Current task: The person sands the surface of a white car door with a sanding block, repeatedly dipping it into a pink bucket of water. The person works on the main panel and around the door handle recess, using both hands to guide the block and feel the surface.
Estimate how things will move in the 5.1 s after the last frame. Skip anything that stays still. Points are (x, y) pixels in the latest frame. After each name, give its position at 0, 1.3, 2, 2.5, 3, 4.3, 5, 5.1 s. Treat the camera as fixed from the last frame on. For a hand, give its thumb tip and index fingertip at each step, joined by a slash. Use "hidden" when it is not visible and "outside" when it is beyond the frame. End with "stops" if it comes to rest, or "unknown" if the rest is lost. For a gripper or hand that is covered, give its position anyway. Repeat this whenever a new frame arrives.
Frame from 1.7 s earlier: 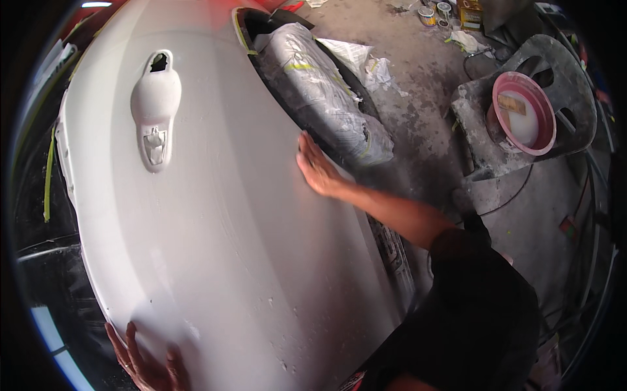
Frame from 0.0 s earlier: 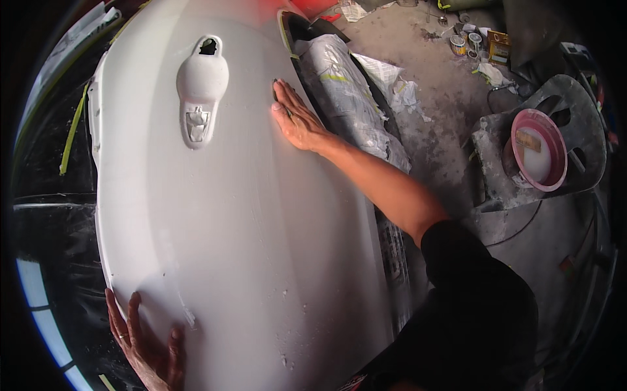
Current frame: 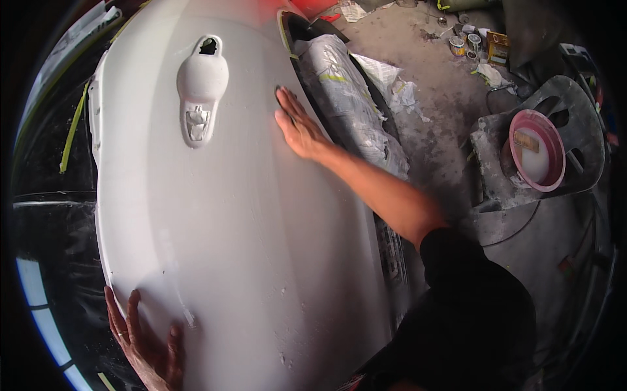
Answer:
sanding block wrapped in grey-blue sandpaper: (282, 100) (271, 67) (275, 134) (276, 87) (268, 63) (297, 204) (321, 214) (326, 206)
left hand: (175, 326)/(130, 295) (125, 241)/(108, 214) (130, 243)/(113, 219) (131, 241)/(113, 214) (134, 238)/(115, 205) (125, 243)/(105, 219) (314, 230)/(308, 195) (314, 215)/(308, 196)
right hand: (280, 135)/(283, 105) (266, 91)/(270, 75) (267, 139)/(266, 107) (270, 118)/(273, 89) (265, 97)/(266, 73) (314, 226)/(301, 199) (311, 205)/(324, 214) (316, 201)/(328, 204)

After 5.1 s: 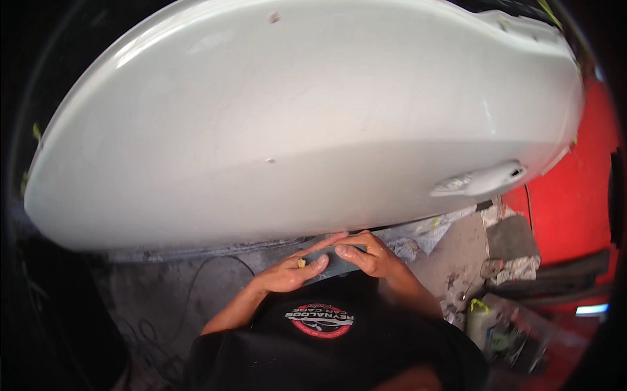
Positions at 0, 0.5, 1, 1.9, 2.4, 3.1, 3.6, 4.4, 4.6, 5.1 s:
sanding block wrapped in grey-blue sandpaper: (331, 262) (315, 383) hidden hidden hidden (377, 218) (160, 238) (265, 209) (283, 208) (324, 206)
left hand: (327, 263)/(341, 237) (317, 381)/(305, 380) (345, 361)/(340, 366) (338, 336)/(340, 334) (314, 385)/(311, 382) (386, 202)/(348, 218) (155, 226)/(148, 234) (284, 202)/(226, 208) unknown
right hand: (337, 254)/(331, 253) (386, 248)/(373, 243) (381, 263)/(368, 258) (344, 261)/(339, 251) unknown

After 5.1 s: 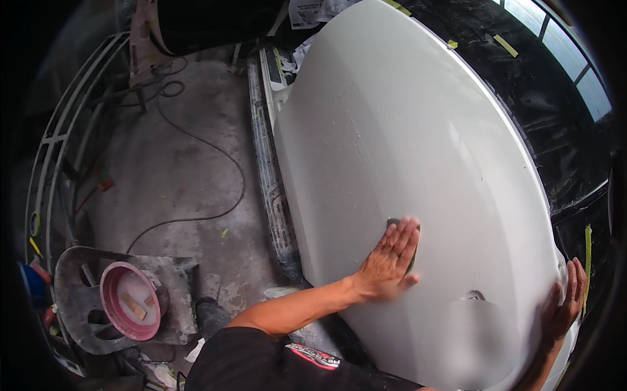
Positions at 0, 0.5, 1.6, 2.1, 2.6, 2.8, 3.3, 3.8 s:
sanding block wrapped in grey-blue sandpaper: (403, 242) (393, 212) (393, 202) (402, 210) (364, 177) (336, 174) (360, 253) (379, 280)
left hand: (414, 245)/(409, 200) (402, 210)/(385, 168) (393, 199)/(383, 162) (415, 208)/(402, 164) (370, 189)/(352, 156) (354, 190)/(337, 164) (369, 241)/(354, 210) (390, 290)/(385, 255)
right hand: (562, 281)/(572, 259) (563, 277)/(571, 259) (551, 278)/(562, 255) (551, 284)/(562, 261) (551, 279)/(563, 255) (550, 277)/(562, 253) (551, 279)/(563, 255) (552, 283)/(563, 257)

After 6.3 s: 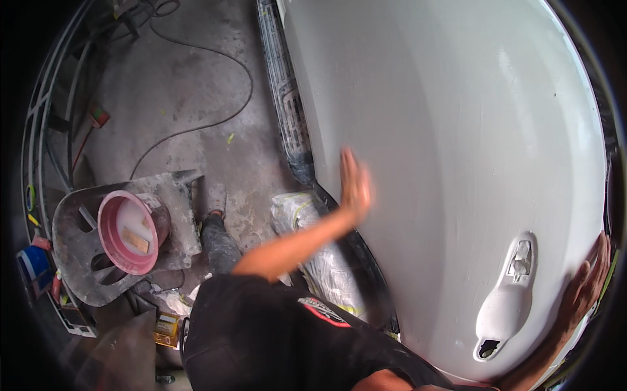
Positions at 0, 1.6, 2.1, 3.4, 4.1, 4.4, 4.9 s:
sanding block wrapped in grey-blue sandpaper: (352, 168) (338, 169) (353, 177) (366, 163) (325, 32) (384, 134) (404, 63)
left hand: (364, 170)/(346, 149) (345, 153)/(333, 136) (360, 165)/(345, 143) (377, 159)/(358, 128) (344, 42)/(326, 32) (400, 142)/(387, 99) (412, 81)/(392, 39)

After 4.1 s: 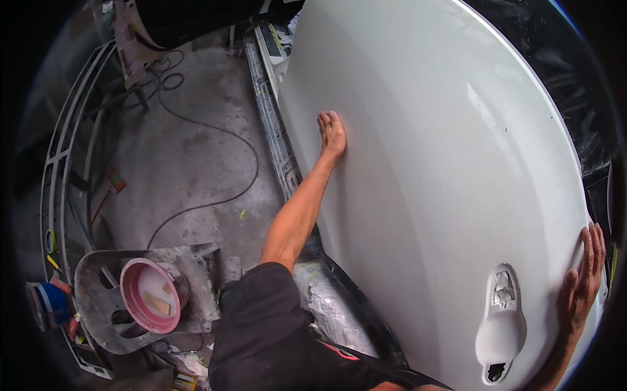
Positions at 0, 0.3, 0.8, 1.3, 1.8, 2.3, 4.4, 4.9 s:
sanding block wrapped in grey-blue sandpaper: (328, 123) (381, 210) (390, 148) (354, 102) (333, 117) (328, 149) (315, 134) (319, 129)
left hand: (344, 132)/(330, 122) (395, 215)/(381, 181) (397, 163)/(378, 128) (372, 118)/(354, 94) (342, 113)/(328, 107) (336, 147)/(326, 141) (320, 125)/(310, 123) (326, 127)/(321, 129)

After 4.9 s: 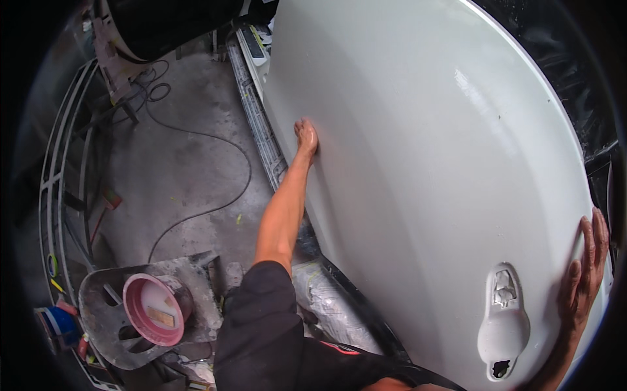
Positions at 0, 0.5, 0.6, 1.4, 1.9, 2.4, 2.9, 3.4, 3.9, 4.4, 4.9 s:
sanding block wrapped in grey-blue sandpaper: (304, 129) (308, 109) (345, 160) (341, 80) (306, 101) (364, 191) (380, 247) (258, 160) (234, 149) (165, 201) (157, 155)
left hand: (310, 127)/(306, 129) (312, 99)/(303, 102) (361, 169)/(339, 151) (358, 87)/(334, 67) (324, 107)/(307, 97) (372, 211)/(366, 178) (380, 237)/(370, 210) (234, 142)/(272, 150) (218, 159)/(225, 158) (177, 221)/(171, 216) (145, 165)/(146, 169)
right hand: (571, 263)/(584, 222) (573, 258)/(586, 216) (573, 260)/(585, 219) (575, 259)/(586, 217) (575, 252)/(585, 210) (574, 262)/(585, 223) (578, 256)/(587, 224) (371, 270)/(385, 247) (229, 152)/(234, 147) (160, 188)/(165, 195) (160, 138)/(158, 146)

